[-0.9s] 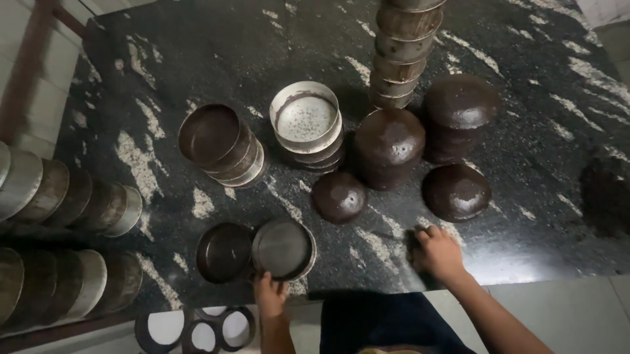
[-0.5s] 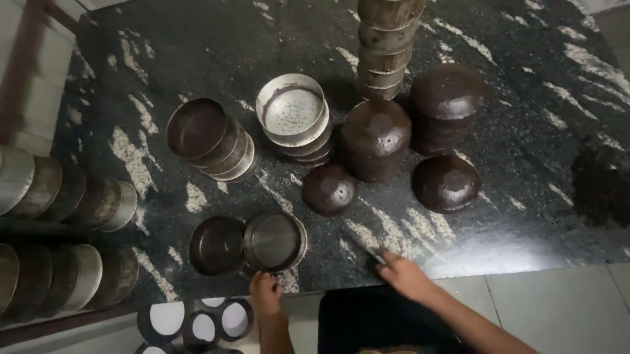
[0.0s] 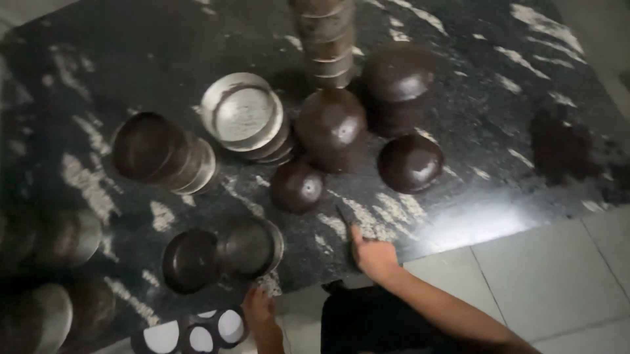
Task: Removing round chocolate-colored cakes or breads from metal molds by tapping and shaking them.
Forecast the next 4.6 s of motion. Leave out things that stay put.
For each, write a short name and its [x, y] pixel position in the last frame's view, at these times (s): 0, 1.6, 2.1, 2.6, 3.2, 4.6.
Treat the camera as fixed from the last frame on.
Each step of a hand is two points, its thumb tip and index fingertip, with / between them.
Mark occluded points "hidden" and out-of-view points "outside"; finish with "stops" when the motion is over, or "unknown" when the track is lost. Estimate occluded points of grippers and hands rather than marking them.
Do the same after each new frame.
small knife: [345, 222] hidden hidden hidden [264, 217] [221, 193]
gray round metal mold: [250, 247] [250, 247] [250, 247] [250, 247] [248, 232] [206, 214]
tall stack of upside-down metal molds: [49, 317] [49, 317] [49, 317] outside [33, 301] outside
left hand: [255, 291]/[256, 285] [210, 347]/[209, 340] [27, 348]/[40, 333] [29, 347]/[26, 330] [110, 304]/[113, 295] [161, 219]/[171, 211]

